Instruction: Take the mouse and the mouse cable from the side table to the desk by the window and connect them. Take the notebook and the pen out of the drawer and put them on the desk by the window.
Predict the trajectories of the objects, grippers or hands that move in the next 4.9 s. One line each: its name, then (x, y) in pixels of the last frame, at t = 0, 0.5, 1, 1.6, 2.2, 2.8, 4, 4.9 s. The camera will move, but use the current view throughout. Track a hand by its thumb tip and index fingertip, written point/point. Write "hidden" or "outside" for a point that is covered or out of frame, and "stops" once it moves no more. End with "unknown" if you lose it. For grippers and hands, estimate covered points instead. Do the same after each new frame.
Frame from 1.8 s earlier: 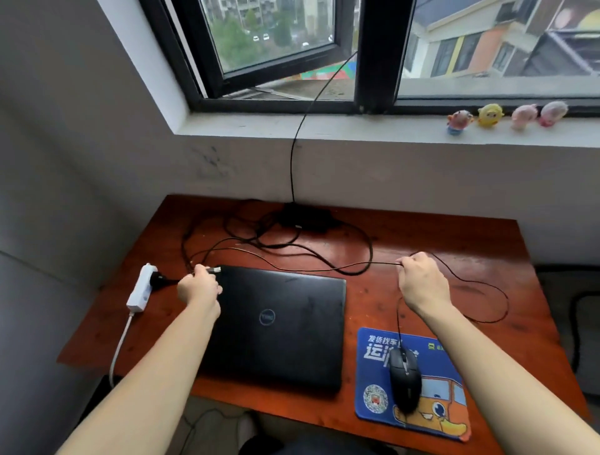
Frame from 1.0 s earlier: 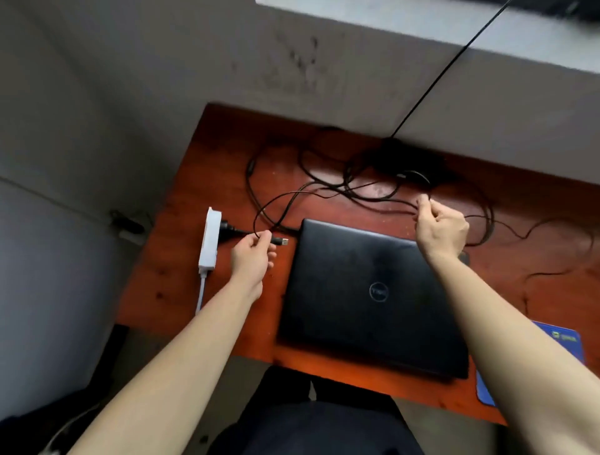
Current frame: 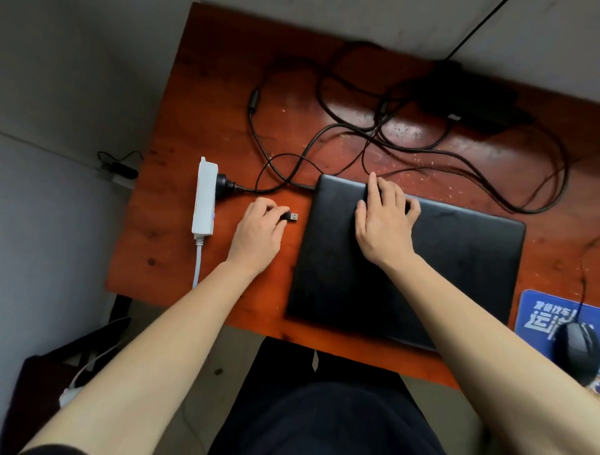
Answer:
black mouse cable with USB plug: (290, 217) (296, 231) (315, 238) (320, 236) (309, 234) (300, 229) outside hidden
left hand: (281, 221)/(282, 207) (282, 235)/(280, 224) (287, 238)/(286, 231) (292, 235)/(292, 230) (290, 235)/(292, 226) (290, 239)/(294, 226) unknown
right hand: (365, 201)/(378, 174) (347, 223)/(358, 194) stops

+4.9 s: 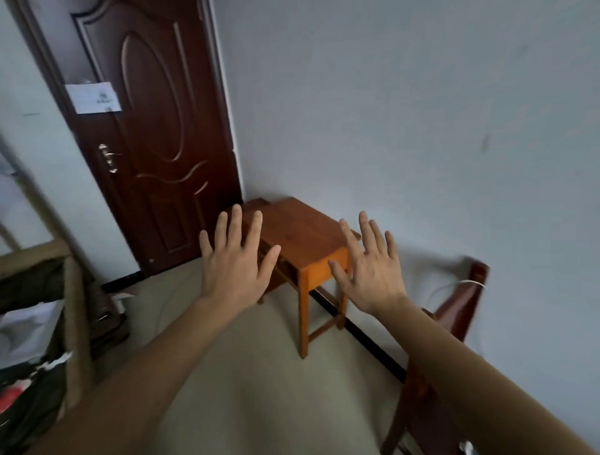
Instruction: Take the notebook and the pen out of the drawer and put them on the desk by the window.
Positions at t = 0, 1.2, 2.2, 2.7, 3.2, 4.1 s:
left hand: (275, 247)/(255, 216) (176, 151)/(167, 143) (217, 136)/(216, 130) (228, 173)/(233, 170) (226, 209)/(225, 205) (220, 229)/(222, 226)
right hand: (333, 258)/(346, 222) (212, 157)/(219, 146) (233, 140)/(241, 133) (233, 183)/(245, 182) (231, 229)/(241, 235) (234, 249)/(243, 251)

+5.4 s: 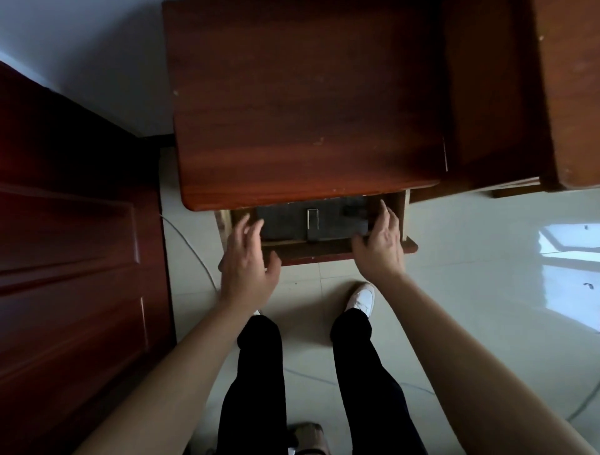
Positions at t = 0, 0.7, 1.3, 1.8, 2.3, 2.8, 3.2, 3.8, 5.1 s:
wooden drawer: (315, 230) (315, 230) (315, 230) (315, 230) (315, 230) (315, 230) (315, 230) (316, 232) (305, 207)
gray ring-bound notebook: (313, 220) (319, 254) (317, 193) (302, 145) stops
black and clear pen: hidden hidden hidden (327, 229) (327, 229) (335, 231) (299, 189) (338, 158) (338, 158)
left hand: (276, 252)/(259, 220) (273, 255)/(261, 260) (263, 203)/(238, 191) (260, 233)/(221, 202) (268, 266)/(259, 255) (269, 266)/(259, 254) (269, 264)/(256, 252) (246, 267)/(234, 278) (222, 188)/(253, 203)
right hand: (357, 235)/(382, 202) (380, 258)/(382, 260) (383, 222)/(390, 203) (362, 233)/(372, 225) (322, 233)/(334, 217) (329, 233)/(326, 222) (309, 193)/(303, 178) (398, 235)/(431, 248) (381, 175)/(432, 191)

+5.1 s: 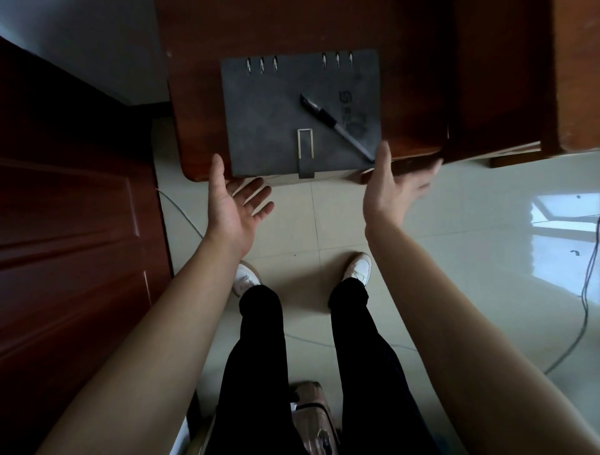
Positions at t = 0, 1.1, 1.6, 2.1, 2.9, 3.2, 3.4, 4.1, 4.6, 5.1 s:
gray ring-bound notebook: (302, 113) (306, 115) (309, 152) (394, 264) outside outside outside outside outside outside
black and clear pen: (337, 128) (379, 157) (364, 172) (500, 220) outside outside outside outside outside outside
left hand: (222, 159)/(253, 174) (296, 122)/(268, 42) (300, 167)/(258, 112) (359, 192)/(364, 230) unknown
right hand: (381, 145)/(431, 161) (365, 170)/(363, 176) (348, 179)/(336, 175) (488, 250)/(460, 229) outside unknown

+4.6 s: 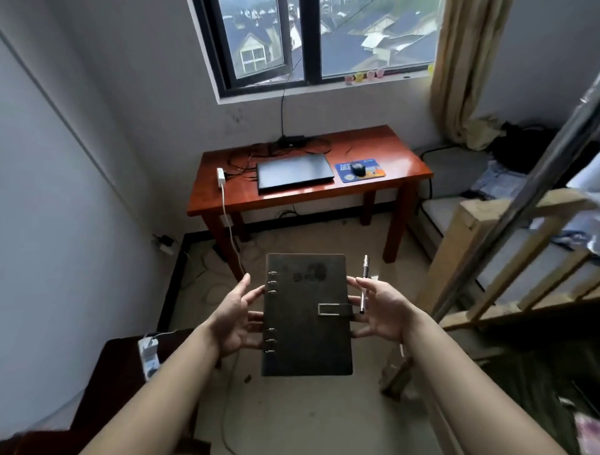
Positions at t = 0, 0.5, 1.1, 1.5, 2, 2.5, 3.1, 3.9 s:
gray ring-bound notebook: (307, 313) (321, 197) (352, 139) (373, 125) (381, 141) stops
black and clear pen: (364, 284) (356, 177) (378, 124) (394, 111) (396, 129) (390, 133) (366, 141) (357, 148)
left hand: (250, 275)/(272, 288) (286, 173)/(300, 186) (331, 119)/(337, 131) (354, 113)/(358, 121) (363, 129)/(370, 133) (361, 132)/(366, 142) (344, 153)/(337, 156) (341, 156)/(337, 157)
right hand: (353, 282)/(338, 283) (347, 176)/(339, 179) (372, 124)/(364, 127) (388, 112)/(381, 115) (390, 129)/(387, 134) (387, 134)/(384, 137) (365, 138)/(368, 148) (358, 148)/(361, 145)

